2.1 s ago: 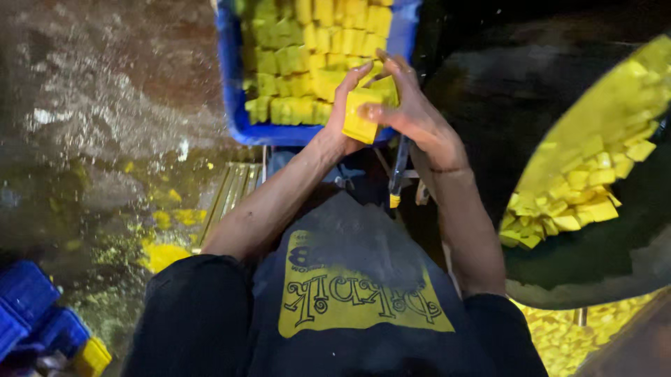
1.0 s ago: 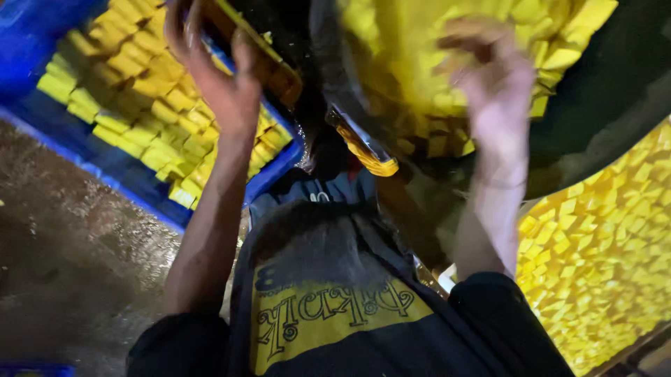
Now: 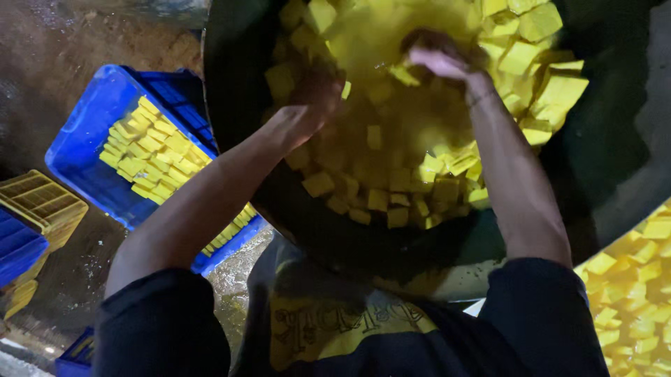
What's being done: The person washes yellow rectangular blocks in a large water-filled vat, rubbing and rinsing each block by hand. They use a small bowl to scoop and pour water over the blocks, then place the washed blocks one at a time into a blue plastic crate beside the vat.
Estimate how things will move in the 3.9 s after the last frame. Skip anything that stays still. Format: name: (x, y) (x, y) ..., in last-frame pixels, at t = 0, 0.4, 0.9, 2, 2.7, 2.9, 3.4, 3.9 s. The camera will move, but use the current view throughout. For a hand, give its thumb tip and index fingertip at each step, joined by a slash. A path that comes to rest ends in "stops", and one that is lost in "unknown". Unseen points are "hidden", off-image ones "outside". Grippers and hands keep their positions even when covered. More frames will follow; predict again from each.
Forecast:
stack of yellow blocks: (340, 88) (337, 77) (380, 67) (208, 82) (251, 209) (243, 193) (238, 166) hidden
left hand: (354, 92)/(347, 69) (347, 76)/(340, 48) (371, 23)/(384, 19) (162, 77)/(172, 62) (238, 174)/(259, 152) (210, 184)/(246, 156) (198, 172)/(212, 158) (203, 133)/(186, 118)
right hand: (400, 69)/(401, 48) (334, 25)/(346, 12) (391, 70)/(400, 52) (377, 79)/(383, 54) (225, 246)/(211, 190) (220, 214)/(222, 187) (222, 186)/(233, 155) (345, 166)/(348, 146)

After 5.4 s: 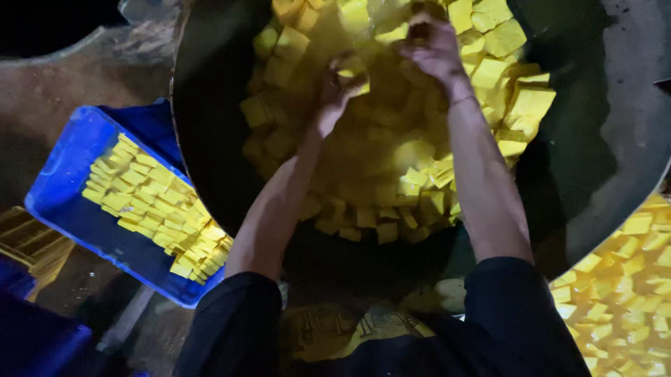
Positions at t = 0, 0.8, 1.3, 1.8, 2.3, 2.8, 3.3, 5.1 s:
stack of yellow blocks: (353, 76) (348, 79) (273, 57) (167, 124) (192, 158) (190, 229) (187, 229) hidden
left hand: (373, 73)/(362, 43) (321, 55)/(353, 39) (229, 40)/(249, 22) (119, 119)/(135, 90) (162, 164)/(171, 125) (181, 204)/(195, 185) (227, 238)/(205, 231) (408, 71)/(425, 39)
right hand: (415, 33)/(410, 14) (394, 69)/(390, 69) (351, 78)/(366, 60) (332, 100)/(338, 84) (230, 207)/(228, 191) (175, 254)/(132, 222) (176, 241)/(187, 212) outside

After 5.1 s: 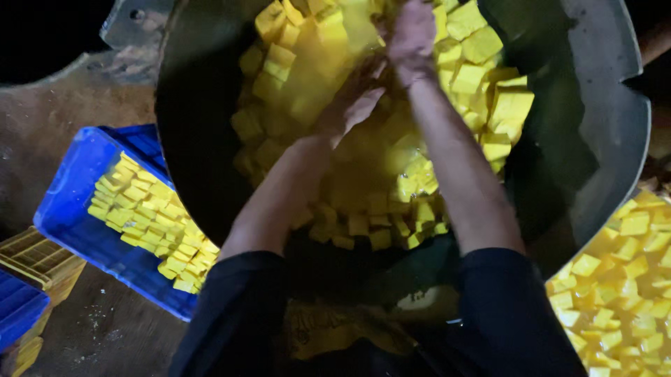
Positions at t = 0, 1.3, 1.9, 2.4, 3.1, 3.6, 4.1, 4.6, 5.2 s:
stack of yellow blocks: hidden (351, 94) (257, 121) (152, 150) (193, 209) (186, 216) (205, 199) hidden hidden
left hand: (390, 82)/(403, 51) (320, 72)/(345, 58) unknown
right hand: (366, 2)/(387, 1) (378, 62)/(375, 62) (319, 124)/(333, 114) (281, 135)/(280, 120) (176, 234)/(169, 218) (166, 233)/(176, 204) (185, 208)/(195, 185) (312, 211)/(311, 189) (401, 161)/(401, 152)

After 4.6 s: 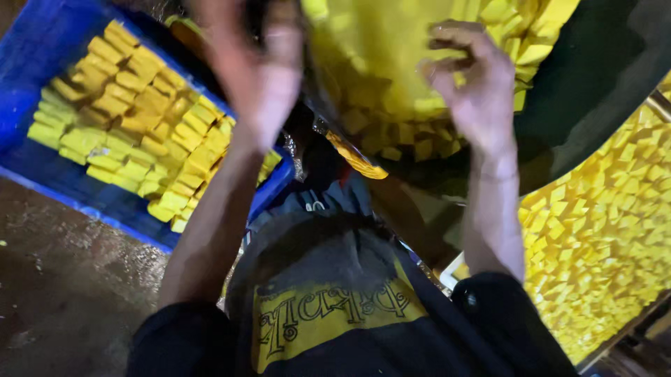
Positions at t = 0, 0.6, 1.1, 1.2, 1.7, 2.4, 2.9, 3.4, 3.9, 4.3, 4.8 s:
stack of yellow blocks: hidden hidden hidden hidden outside outside outside outside (232, 86) (188, 141) (164, 172)
left hand: (293, 31)/outside (366, 80)/(368, 72) (392, 32)/(396, 15) (394, 22)/(398, 5) outside outside outside outside (205, 76)/(214, 36) (158, 128)/(174, 109) (167, 192)/(164, 183)
right hand: (416, 79)/(421, 49) (424, 76)/(421, 68) outside outside outside outside outside outside (227, 119)/(201, 80) (177, 159)/(166, 134) (153, 188)/(154, 153)

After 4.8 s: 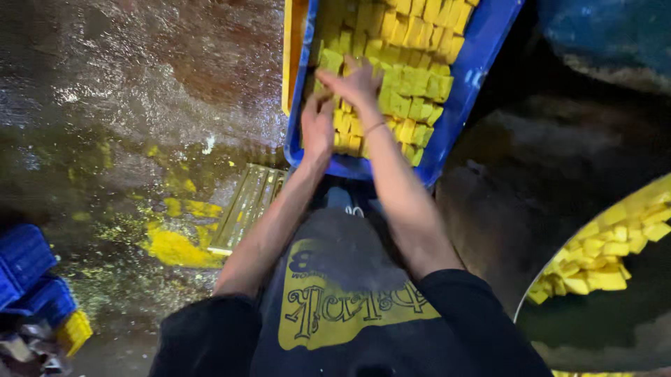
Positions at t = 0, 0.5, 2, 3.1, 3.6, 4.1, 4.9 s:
stack of yellow blocks: hidden hidden hidden (623, 189) hidden hidden (502, 124)
left hand: (331, 90)/(328, 77) (453, 86)/(449, 39) (569, 190)/(582, 186) (637, 163)/(652, 177) unknown
right hand: (323, 71)/(346, 51) (527, 220)/(554, 192) (648, 158)/(665, 156) (581, 202)/(573, 199) (547, 178)/(549, 177) (534, 180)/(544, 164) (501, 145)/(582, 99)

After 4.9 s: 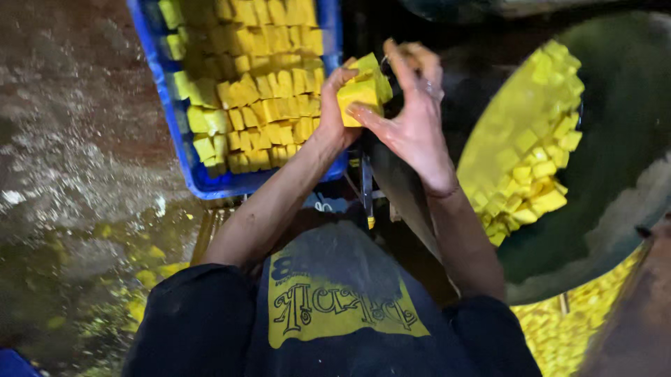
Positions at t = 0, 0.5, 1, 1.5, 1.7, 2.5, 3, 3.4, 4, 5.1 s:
stack of yellow blocks: (363, 92) (275, 27) (303, 52) hidden hidden hidden hidden hidden hidden hidden
stack of yellow blocks: hidden hidden hidden hidden hidden hidden (492, 122) (509, 136) (536, 90) (434, 51)
left hand: (350, 72)/(362, 60) (221, 18)/(252, 10) (280, 50)/(265, 44) (484, 156)/(494, 152) (468, 170)/(476, 157) (471, 133)/(475, 127) (514, 112)/(512, 107) (521, 113)/(529, 122) (540, 59)/(555, 66) (417, 42)/(443, 23)
right hand: (357, 111)/(391, 46) (265, 44)/(270, 30) (310, 71)/(318, 43) (464, 191)/(478, 176) (434, 190)/(444, 179) (516, 97)/(532, 91) (514, 141)/(519, 130) (531, 131)/(528, 126) (486, 151)/(505, 139) (480, 131)/(483, 113)

